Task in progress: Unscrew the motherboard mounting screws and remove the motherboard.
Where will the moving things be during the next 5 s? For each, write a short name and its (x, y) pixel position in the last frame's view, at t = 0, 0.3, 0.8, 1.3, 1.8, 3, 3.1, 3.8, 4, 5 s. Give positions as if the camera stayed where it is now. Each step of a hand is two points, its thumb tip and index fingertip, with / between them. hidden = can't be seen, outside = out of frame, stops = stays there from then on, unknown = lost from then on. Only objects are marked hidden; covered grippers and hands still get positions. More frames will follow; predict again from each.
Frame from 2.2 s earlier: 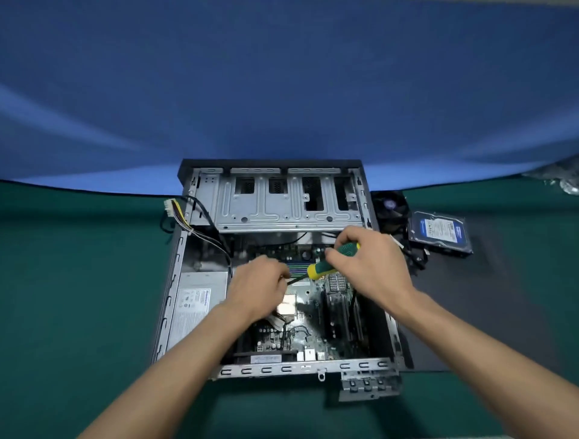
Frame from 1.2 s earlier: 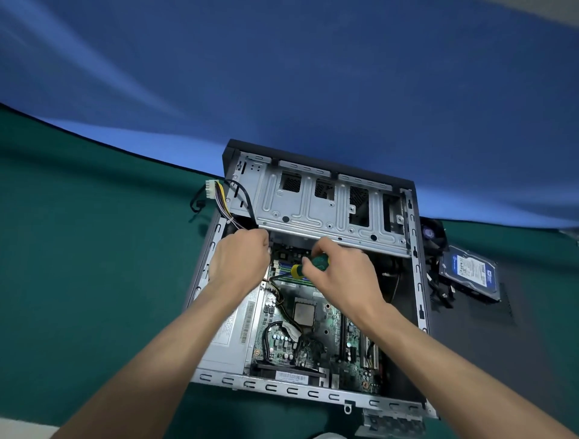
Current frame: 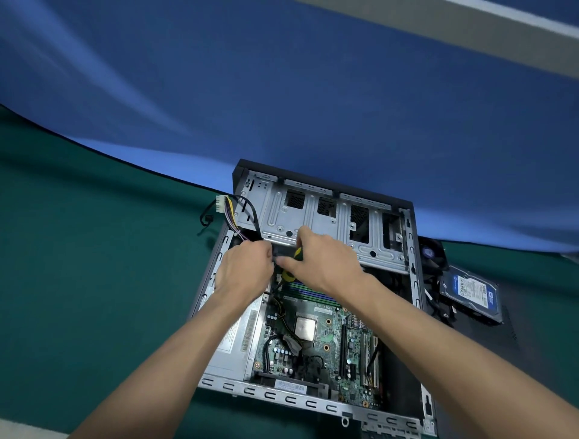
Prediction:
left hand: (257, 255)/(265, 266) (256, 256)/(263, 267) (256, 257)/(263, 267) (257, 258)/(263, 267) (256, 259)/(262, 266) (257, 258)/(262, 266) (256, 260)/(261, 267) (262, 258)/(264, 265) (259, 258)/(263, 266) (261, 285)/(264, 285)
right hand: (280, 252)/(300, 242) (281, 263)/(293, 243) (282, 264)/(285, 248) (283, 261)/(285, 250) (286, 260)/(289, 244) (286, 248)/(294, 244) (289, 255)/(291, 245) (277, 253)/(290, 243) (288, 252)/(289, 230) (290, 259)/(293, 246)

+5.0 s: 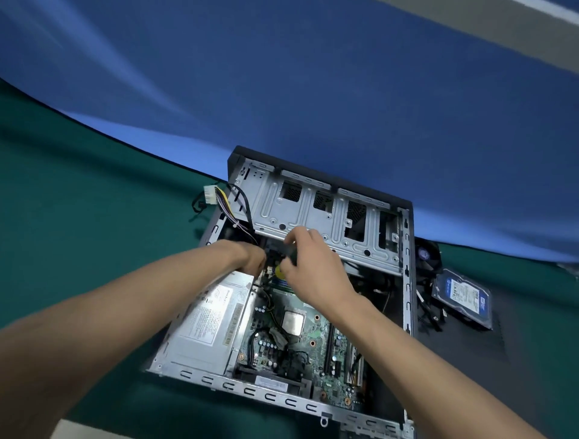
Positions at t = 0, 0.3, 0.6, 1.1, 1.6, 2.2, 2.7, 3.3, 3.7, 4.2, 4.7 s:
green and yellow screwdriver: (281, 272) (279, 270) (281, 273) (317, 280) (317, 280) (310, 295) (309, 296) (304, 303) stops
left hand: (251, 278)/(254, 278) (255, 274)/(265, 277) (258, 274)/(266, 281) (265, 281)/(263, 288) (263, 286)/(263, 294) (264, 287)/(258, 290) (266, 285)/(258, 283) (265, 283)/(253, 284) (265, 284)/(254, 281) (264, 287)/(258, 279) (268, 285)/(255, 284)
right hand: (281, 254)/(285, 241) (279, 261)/(282, 245) (283, 264)/(284, 250) (326, 281)/(329, 269) (324, 295)/(334, 286) (318, 306)/(320, 297) (315, 306)/(320, 303) (311, 315)/(314, 310) stops

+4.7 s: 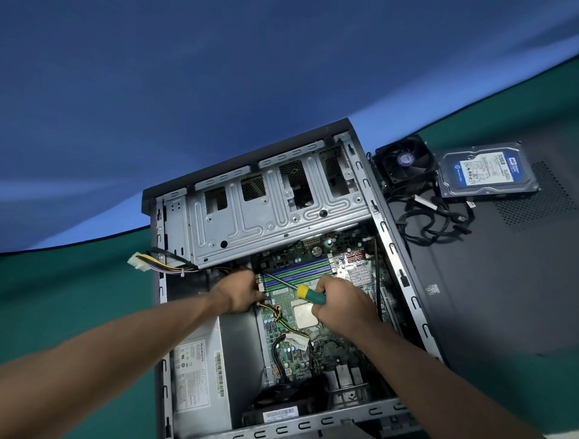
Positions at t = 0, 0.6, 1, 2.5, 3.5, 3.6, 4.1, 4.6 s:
green and yellow screwdriver: (303, 291) (309, 292) (321, 289) (430, 259) (461, 265) (463, 268) (393, 272) (292, 312)
left hand: (264, 292)/(250, 299) (271, 295)/(261, 302) (274, 294)/(270, 306) (412, 270)/(432, 301) (440, 280)/(435, 246) (430, 289)/(442, 243) (369, 267)/(347, 266) (226, 288)/(221, 307)
right hand: (315, 298)/(319, 291) (310, 301)/(323, 295) (309, 299)/(315, 301) (415, 266)/(420, 278) (448, 278)/(453, 290) (451, 281)/(462, 292) (427, 243)/(432, 249) (297, 276)/(316, 277)

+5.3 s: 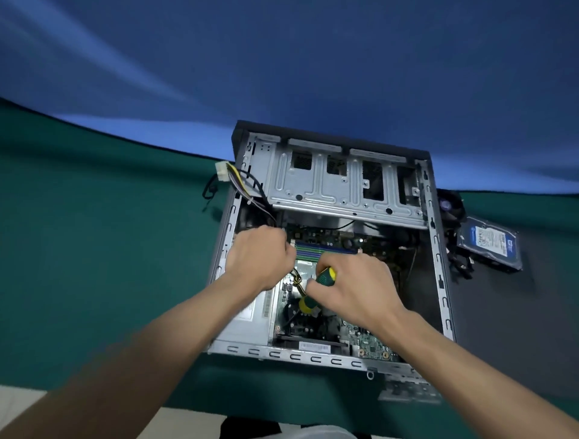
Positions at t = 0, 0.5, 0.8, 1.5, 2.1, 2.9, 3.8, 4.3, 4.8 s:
green and yellow screwdriver: (308, 304) (295, 311) (298, 312) (299, 315) (284, 320) (278, 320) (286, 315) (290, 311) (292, 312)
right hand: (308, 280)/(318, 279) (300, 290)/(309, 288) (303, 290)/(310, 286) (303, 290)/(311, 288) (268, 279)/(299, 299) (274, 305)/(296, 296) (278, 296)/(289, 283) (290, 294)/(292, 289) (286, 290)/(291, 286)

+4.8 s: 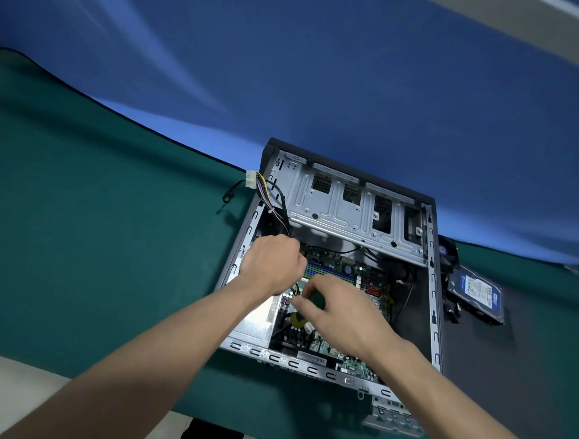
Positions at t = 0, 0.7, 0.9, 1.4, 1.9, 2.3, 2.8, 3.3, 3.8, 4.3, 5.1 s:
green and yellow screwdriver: (298, 319) (292, 319) (294, 320) (298, 318) (302, 319) (302, 317) (308, 316) (319, 316) (337, 309) (344, 317) (344, 319)
left hand: (296, 249)/(286, 263) (295, 250)/(287, 262) (295, 250)/(287, 262) (296, 250)/(287, 262) (296, 248)/(287, 263) (296, 248)/(287, 261) (297, 249)/(287, 262) (297, 250)/(288, 264) (294, 310)/(295, 311) (285, 321)/(280, 319) (279, 320)/(274, 321)
right hand: (296, 296)/(300, 294) (290, 302)/(294, 284) (293, 306)/(298, 285) (300, 304)/(300, 291) (305, 301)/(308, 288) (303, 289)/(307, 282) (314, 308)/(320, 296) (333, 308)/(340, 300) (361, 313)/(358, 297) (363, 324)/(361, 311) (359, 321)/(361, 312)

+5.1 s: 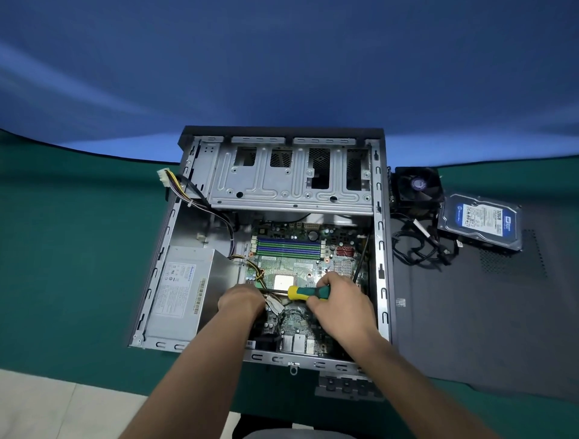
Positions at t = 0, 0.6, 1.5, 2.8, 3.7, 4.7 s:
green and yellow screwdriver: (295, 292) (294, 295) (295, 295) (295, 295) (296, 297) (387, 241)
left hand: (243, 304)/(244, 305) (246, 310)/(244, 309) (246, 304)/(246, 306) (249, 309)/(250, 311) (248, 305)/(248, 303) (349, 238)/(343, 240)
right hand: (310, 292)/(316, 281) (310, 294)/(316, 283) (310, 297)/(317, 284) (311, 296)/(316, 283) (315, 300)/(317, 287) (350, 238)/(346, 256)

